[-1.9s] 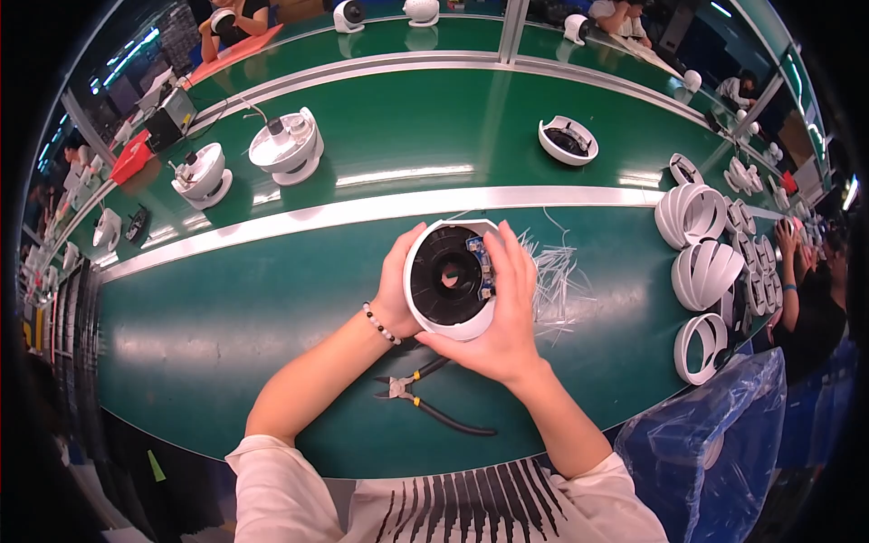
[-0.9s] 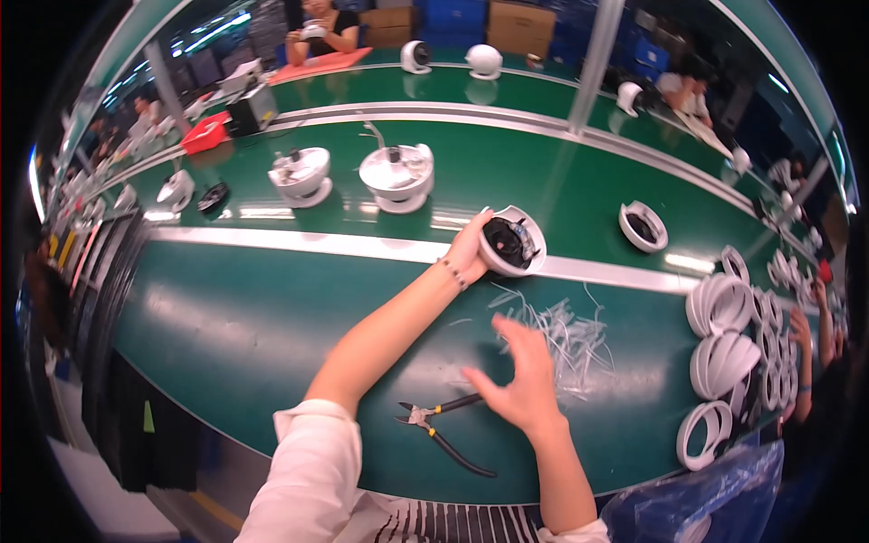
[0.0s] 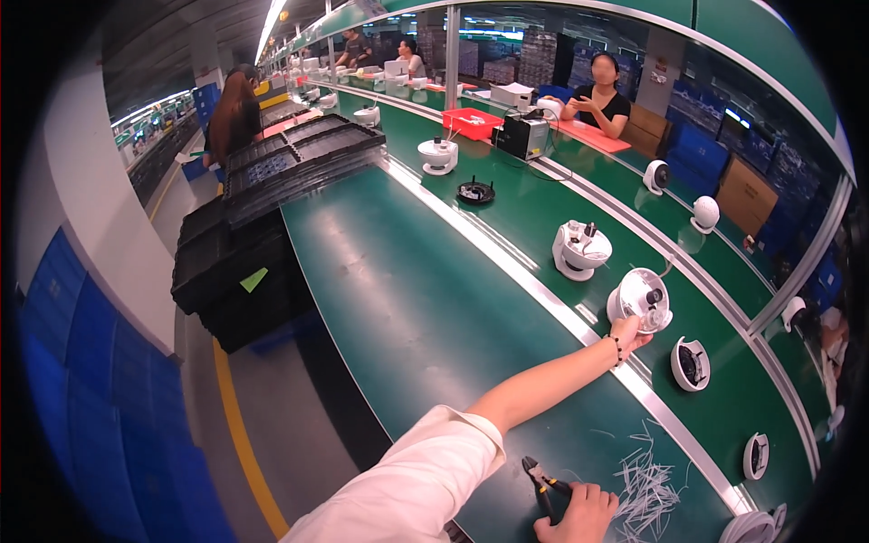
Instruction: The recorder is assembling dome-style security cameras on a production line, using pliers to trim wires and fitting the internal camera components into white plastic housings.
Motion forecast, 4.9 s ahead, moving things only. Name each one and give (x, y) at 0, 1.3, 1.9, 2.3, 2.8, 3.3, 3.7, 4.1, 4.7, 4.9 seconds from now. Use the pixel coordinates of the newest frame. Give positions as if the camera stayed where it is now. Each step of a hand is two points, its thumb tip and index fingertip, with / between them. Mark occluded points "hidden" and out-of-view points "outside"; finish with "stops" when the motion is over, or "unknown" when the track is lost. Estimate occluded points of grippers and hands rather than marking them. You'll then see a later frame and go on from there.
black and yellow cutting pliers: (549, 489) (667, 457) (669, 460) (672, 465) (689, 477) outside (735, 528) (731, 516) (659, 469) (666, 468)
white dome camera housing: (639, 303) (689, 418) (677, 418) (671, 423) (683, 380) (687, 412) (701, 380) (747, 446) stops
white dome camera housing: (581, 250) (581, 250) (581, 250) (581, 250) (581, 250) (581, 250) (581, 250) (692, 341) (728, 402) (734, 415)
left hand: (641, 322)/(647, 320) (626, 410)/(652, 378) (626, 414)/(650, 383) (623, 420)/(651, 388) (647, 385)/(664, 348) (672, 429)/(684, 414) (694, 361)/(684, 381) (674, 335)/(672, 338) (671, 397)/(687, 378) (672, 414)/(689, 383)
right hand: (554, 518)/(580, 491) (664, 480)/(640, 460) (666, 485)/(642, 463) (664, 484)/(647, 469) (680, 507)/(668, 478) outside outside/(719, 523) outside/(713, 513) (651, 498)/(630, 469) (665, 498)/(635, 464)

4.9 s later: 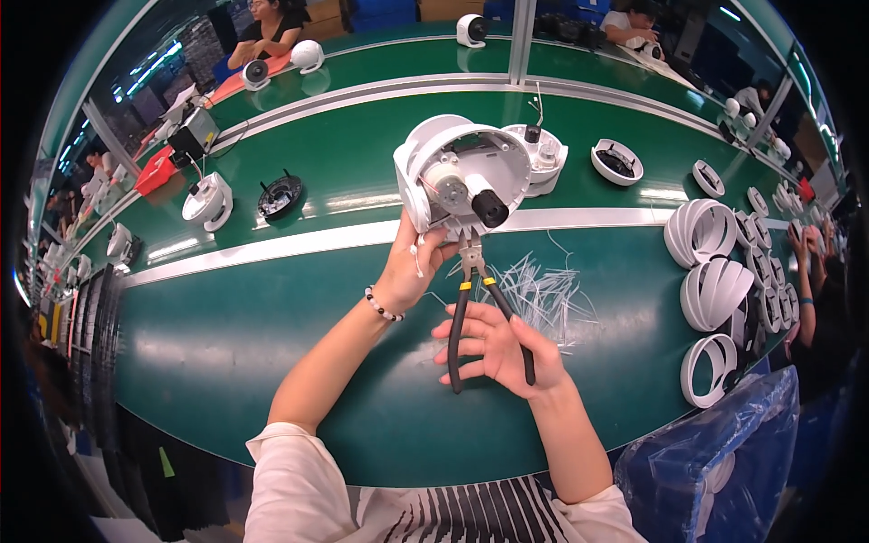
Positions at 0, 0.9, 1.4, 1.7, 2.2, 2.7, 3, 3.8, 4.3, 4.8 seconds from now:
black and yellow cutting pliers: (478, 288) (495, 292) (490, 324) (469, 350) (418, 411) (391, 413) stops
white dome camera housing: (460, 176) (517, 202) (486, 164) (456, 152) (532, 160) stops
black disc with circuit board: (280, 197) (280, 197) (280, 197) (280, 197) (280, 197) (383, 194) (335, 226) (331, 263) (307, 271) (337, 294)
white plastic ring: (709, 369) (709, 369) (709, 369) (709, 369) (709, 369) (709, 369) (716, 375) (490, 357) (422, 382) (427, 304)
left hand: (442, 228)/(433, 183) (467, 248)/(452, 200) (431, 205)/(430, 180) (438, 160)/(456, 167) (331, 159)/(319, 140) (336, 179)/(343, 175) (297, 226)/(302, 217) (350, 257)/(342, 244) (354, 265)/(344, 251) (377, 298)/(361, 271)
right hand: (516, 315)/(450, 310) (526, 302)/(473, 309) (536, 363)/(453, 347) (522, 400)/(439, 377) (452, 440)/(423, 388) (419, 425)/(407, 378) (695, 322)/(705, 327) (489, 417)/(488, 417) (418, 427)/(423, 340) (404, 352)/(482, 256)

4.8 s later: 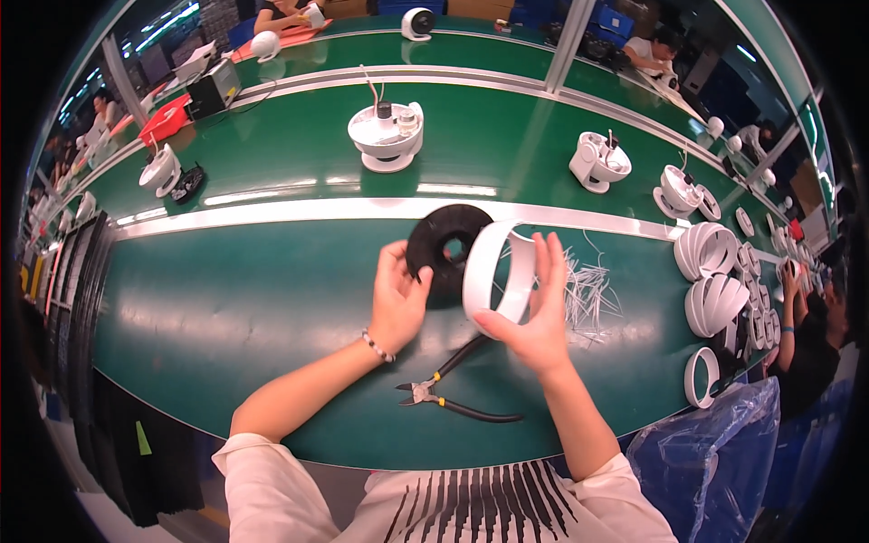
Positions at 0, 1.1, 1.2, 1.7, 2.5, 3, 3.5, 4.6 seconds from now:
black and yellow cutting pliers: (444, 391) (444, 391) (444, 391) (444, 391) (444, 391) (485, 396) (602, 261) (598, 251)
black disc with circuit board: (448, 251) (445, 331) (444, 331) (436, 336) (321, 160) (430, 155) stops
white dome camera housing: (386, 134) (386, 134) (386, 134) (386, 134) (386, 134) (386, 134) (539, 139) (593, 211)
white plastic ring: (500, 278) (450, 326) (450, 323) (445, 327) (332, 152) (564, 165) stops
left hand: (429, 271)/(415, 242) (422, 279)/(466, 286) (420, 274)/(467, 284) (426, 296)/(465, 295) (290, 141)/(289, 152) (522, 164)/(502, 188) (516, 160)/(515, 150) (502, 221)/(520, 181)
right hand: (470, 326)/(548, 240) (440, 382)/(490, 267) (442, 382)/(485, 266) (436, 384)/(476, 269) (478, 421)/(465, 351) (522, 409)/(503, 370) (628, 308)/(552, 274) (609, 285)/(554, 266)

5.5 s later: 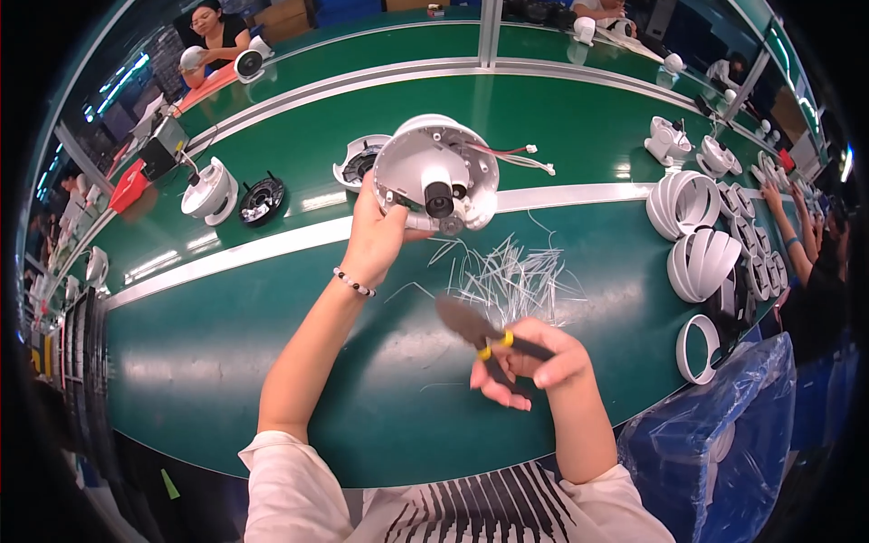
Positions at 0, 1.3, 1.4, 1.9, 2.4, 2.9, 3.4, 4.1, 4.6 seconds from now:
black and yellow cutting pliers: (500, 348) (371, 427) (374, 410) (380, 396) stops
white dome camera housing: (436, 174) (601, 139) stops
black disc with circuit board: (262, 200) (285, 196) (301, 199) (302, 206) (357, 227) (358, 243) (355, 247) (410, 296) (396, 300)
white plastic ring: (698, 349) (698, 349) (698, 349) (706, 348) (627, 322) (388, 367) (372, 363) (415, 298) (408, 300)
left hand: (404, 212)/(403, 163) (278, 192)/(269, 170) (280, 192)/(271, 173) (281, 217)/(280, 203) (347, 247)/(329, 221) (358, 265)/(337, 227) (350, 268)/(326, 235) (354, 255)/(416, 247) (360, 265)/(410, 255)
right hand: (548, 376)/(481, 373) (411, 440)/(381, 399) (405, 431)/(380, 394) (687, 310)/(706, 303) (594, 390)/(618, 384) (402, 423)/(409, 347) (374, 405)/(383, 322) (404, 348)/(473, 241) (408, 356)/(440, 247)

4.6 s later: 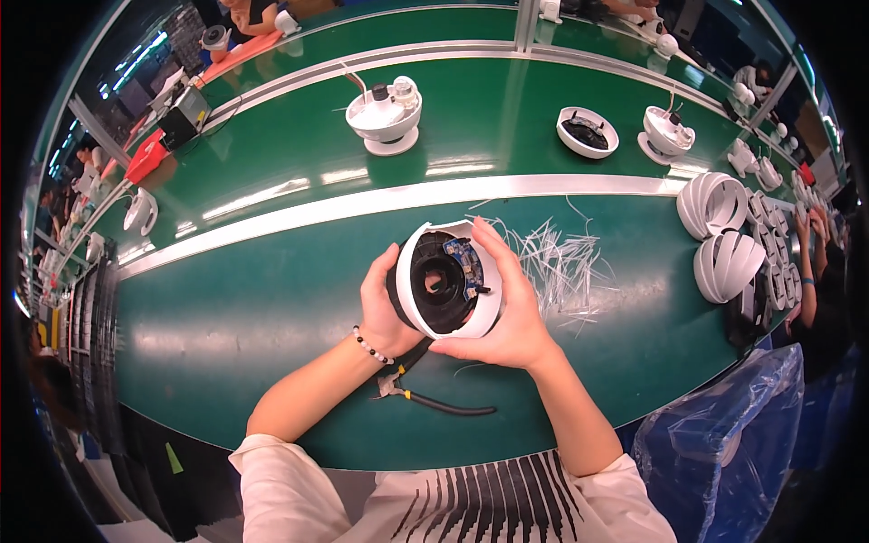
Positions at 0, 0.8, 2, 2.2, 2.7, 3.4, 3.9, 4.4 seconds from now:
black and yellow cutting pliers: (409, 384) (409, 384) (409, 384) (389, 382) (411, 385) (456, 338) (502, 286) (523, 247)
black disc with circuit board: (439, 281) (415, 281) (353, 165) (345, 149) (394, 137) stops
white plastic ring: (449, 281) (421, 284) (355, 169) (347, 152) (394, 138) stops
white dome camera housing: (384, 117) (384, 117) (384, 117) (384, 117) (384, 117) (551, 85) (446, 118) (505, 208)
left hand: (393, 242)/(446, 234) (380, 241)/(441, 239) (319, 163)/(349, 163) (312, 144)/(325, 146) (487, 113)/(481, 134) (541, 116)/(523, 102) (416, 181)/(394, 128) (429, 236)/(423, 172)
right hand: (441, 342)/(483, 227) (423, 347)/(450, 232) (391, 383)/(383, 336) (411, 421)/(391, 362) (455, 397)/(439, 363) (447, 392)/(434, 353) (535, 332)/(491, 278) (577, 267)/(501, 281)

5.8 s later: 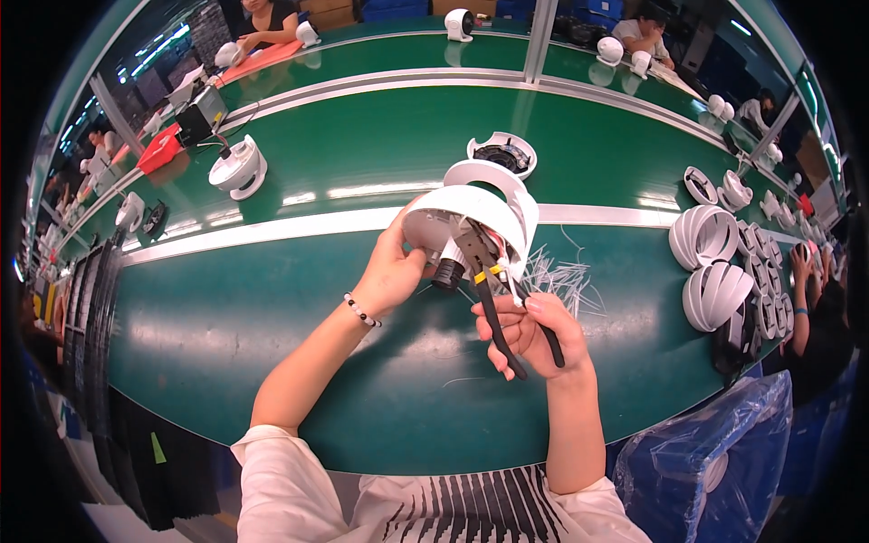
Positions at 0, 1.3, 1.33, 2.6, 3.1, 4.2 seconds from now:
black and yellow cutting pliers: (489, 277) (472, 275) (480, 268) (358, 301) (385, 305) (644, 413)
white dome camera housing: (471, 228) (387, 130) (390, 129) (477, 125) stops
left hand: (419, 251)/(429, 202) (387, 149)/(385, 149) (391, 153)/(388, 154) (387, 305)/(396, 300) (354, 324)/(349, 313) (582, 470)/(652, 454)
right hand: (532, 297)/(478, 306) (516, 294)/(469, 286) (522, 288)/(471, 282) (385, 470)/(363, 423) outside outside

